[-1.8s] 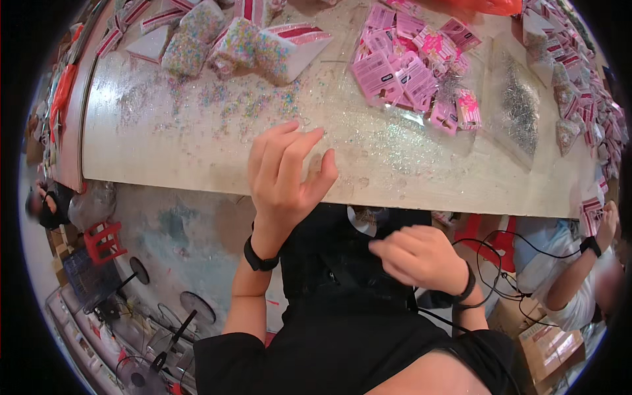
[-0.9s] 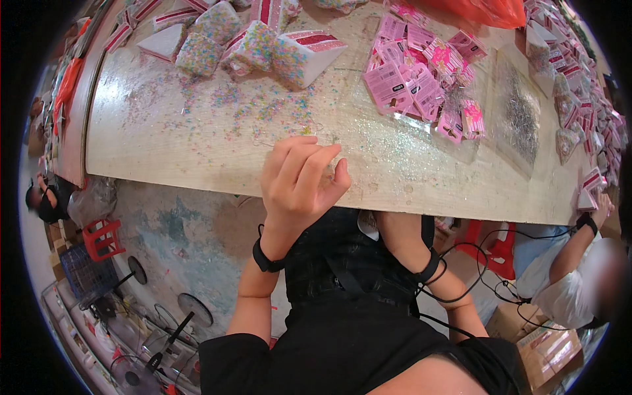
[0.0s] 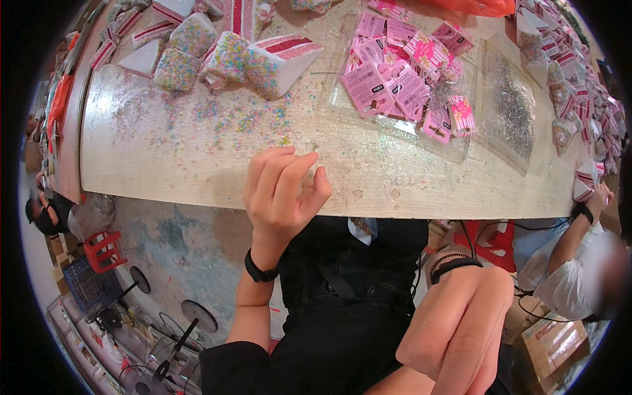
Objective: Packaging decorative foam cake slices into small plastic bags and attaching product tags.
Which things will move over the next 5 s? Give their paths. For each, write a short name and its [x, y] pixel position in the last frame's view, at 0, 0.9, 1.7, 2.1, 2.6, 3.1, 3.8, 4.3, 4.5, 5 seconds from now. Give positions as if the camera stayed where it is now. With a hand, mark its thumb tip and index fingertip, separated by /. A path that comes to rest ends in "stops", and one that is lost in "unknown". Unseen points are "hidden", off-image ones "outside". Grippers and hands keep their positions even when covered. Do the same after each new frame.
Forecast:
foam cake slice with sprinkles: [281, 65] [281, 65] [369, 193] [397, 159] stops
pink product tag: [408, 91] [408, 91] [408, 91] [408, 91] [399, 76] [381, 155] [404, 243] [320, 230] [331, 191] [321, 229]
left hand: [312, 167]/[310, 158] [274, 89]/[251, 35] [348, 222]/[369, 230] [367, 123]/[376, 94] [375, 59]/[371, 37] [412, 216]/[405, 175] [394, 211]/[411, 212] [315, 246]/[322, 214] [344, 244]/[342, 187] [383, 259]/[381, 218]
right hand: [470, 394]/outside [461, 85]/[459, 74] [504, 78]/[511, 68] [506, 79]/[525, 69] [488, 83]/[518, 60] [505, 170]/[526, 154] [411, 137]/[417, 116] [369, 159]/[372, 135] [413, 242]/[450, 223] [409, 247]/[445, 245]

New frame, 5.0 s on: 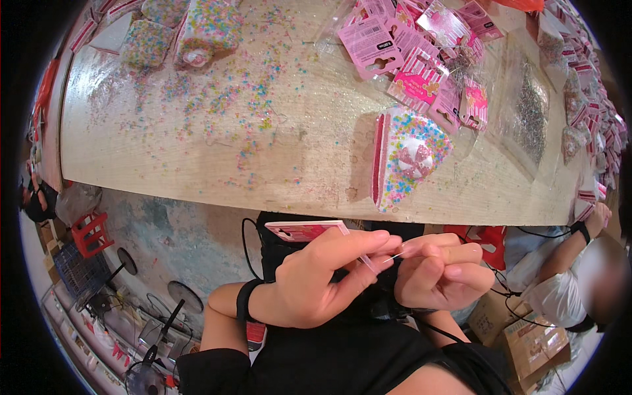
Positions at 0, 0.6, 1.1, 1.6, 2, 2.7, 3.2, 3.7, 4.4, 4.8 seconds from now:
foam cake slice with sprinkles: [408, 158] [408, 158] [408, 158] [408, 158] [408, 158] [408, 158] [408, 158] [418, 167] [376, 163] [376, 165]
pink product tag: [306, 231] [336, 230] [358, 246] [374, 292] [379, 289] [384, 272] [419, 237] [453, 197] [439, 211] [436, 194]
left hand: [376, 271]/[379, 228] [372, 279]/[373, 238] [360, 274]/[375, 269] [361, 275]/[373, 276] [344, 279]/[364, 282] [356, 269]/[363, 267] [375, 266]/[378, 259] [399, 190]/[387, 133] [373, 198]/[375, 168] [378, 204]/[375, 193]
right hand: [407, 260]/[449, 264] [387, 283]/[399, 279] [359, 298]/[393, 274] [375, 269]/[368, 268] [375, 282]/[372, 274] [371, 280]/[362, 270] [386, 264]/[383, 257] [459, 200]/[469, 196] [426, 207]/[441, 199] [433, 192]/[434, 190]

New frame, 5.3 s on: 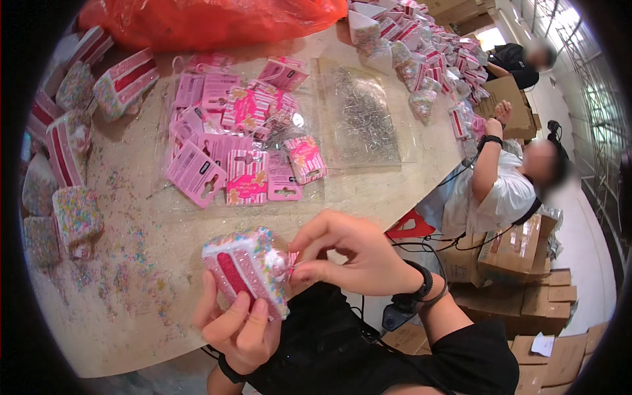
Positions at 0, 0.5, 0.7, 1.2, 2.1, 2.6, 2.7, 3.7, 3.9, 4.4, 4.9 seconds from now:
foam cake slice with sprinkles: [247, 271] [437, 69] hidden hidden hidden hidden hidden hidden hidden hidden hidden
pink product tag: [293, 261] [452, 127] hidden hidden hidden hidden hidden hidden hidden hidden hidden
left hand: [268, 292]/[266, 298] [273, 280]/[251, 284] [272, 275]/[255, 276] [280, 274]/[274, 271] [270, 276]/[268, 273] [264, 278]/[258, 271] [255, 278]/[247, 272] [234, 274]/[227, 258] [236, 275]/[234, 259] [255, 275]/[243, 261] [241, 277]/[237, 263]
right hand: [301, 268]/[295, 250] [457, 95]/[447, 98] [473, 106]/[477, 95] [312, 321]/[299, 325] [310, 311]/[293, 315] [305, 338]/[290, 324] [315, 325]/[302, 312] [337, 225]/[332, 223] [334, 227]/[330, 224] [425, 214]/[426, 209] [333, 115]/[333, 93]

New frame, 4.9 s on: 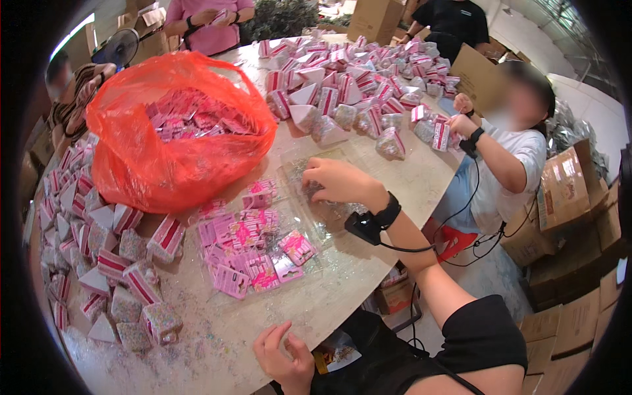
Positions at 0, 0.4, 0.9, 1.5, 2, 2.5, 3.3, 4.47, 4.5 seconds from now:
foam cake slice with sprinkles: [162, 322] [162, 322] [162, 322] [162, 322] [162, 322] [162, 322] [159, 316] [285, 339] [285, 339]
left hand: [286, 339]/[278, 330] [290, 337]/[283, 328] [293, 337]/[286, 329] [294, 336]/[288, 326] [293, 334]/[288, 324] [277, 352]/[269, 342] [179, 324]/[153, 300] [290, 360]/[244, 355] [295, 360]/[242, 355]
right hand: [315, 202]/[307, 187] [316, 187]/[314, 182] [328, 152]/[329, 151] [333, 146]/[330, 145] [329, 146]/[327, 144] [324, 160]/[316, 152] [309, 188]/[300, 187] [320, 172]/[316, 168] [323, 167]/[317, 163]

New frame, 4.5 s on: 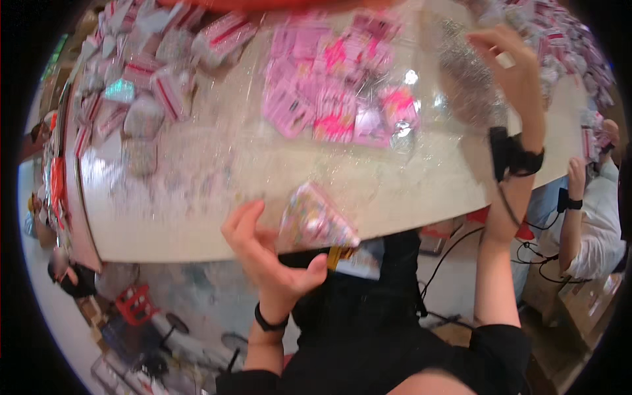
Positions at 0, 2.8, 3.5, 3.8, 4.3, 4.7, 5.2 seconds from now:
pink product tag: [335, 116] hidden [397, 253] [396, 268] [394, 300] [381, 295] [389, 292]
left hand: [311, 252]/[252, 208] [259, 351]/[246, 330] [389, 284]/[381, 288] [387, 284]/[395, 287] [366, 308]/[382, 293] [365, 299]/[381, 276] [348, 297]/[357, 290]
right hand: [485, 42]/[479, 33] [456, 162]/[455, 155] [446, 261]/[449, 251] [429, 249]/[421, 250] [401, 286]/[398, 281] [374, 291]/[373, 289] [371, 301]/[371, 301]

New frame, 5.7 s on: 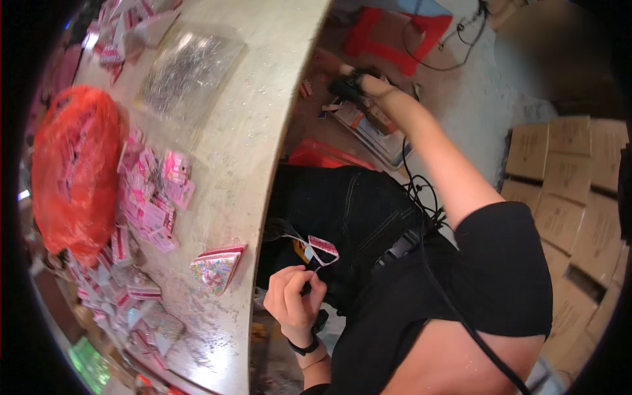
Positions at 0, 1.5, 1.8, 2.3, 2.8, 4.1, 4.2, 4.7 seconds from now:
foam cake slice with sprinkles: [217, 269] [217, 269] [217, 269] [217, 269] [226, 253] [239, 263] [232, 261] [232, 255]
pink product tag: [322, 250] [345, 232] [354, 219] [277, 236] [221, 236] [229, 253] [237, 256] [273, 271]
left hand: [340, 258]/[337, 259] [329, 253]/[320, 255] [347, 259]/[340, 253] [276, 291]/[258, 300] [266, 235]/[203, 246] [262, 231]/[225, 252] [271, 230]/[227, 255] [255, 230]/[222, 253]
right hand: [366, 38]/[365, 28] [341, 250]/[333, 247] [353, 246]/[353, 245] [299, 252]/[273, 258] [237, 243]/[224, 249] [246, 249]/[232, 252] [234, 254]/[225, 253] [254, 257]/[243, 248]

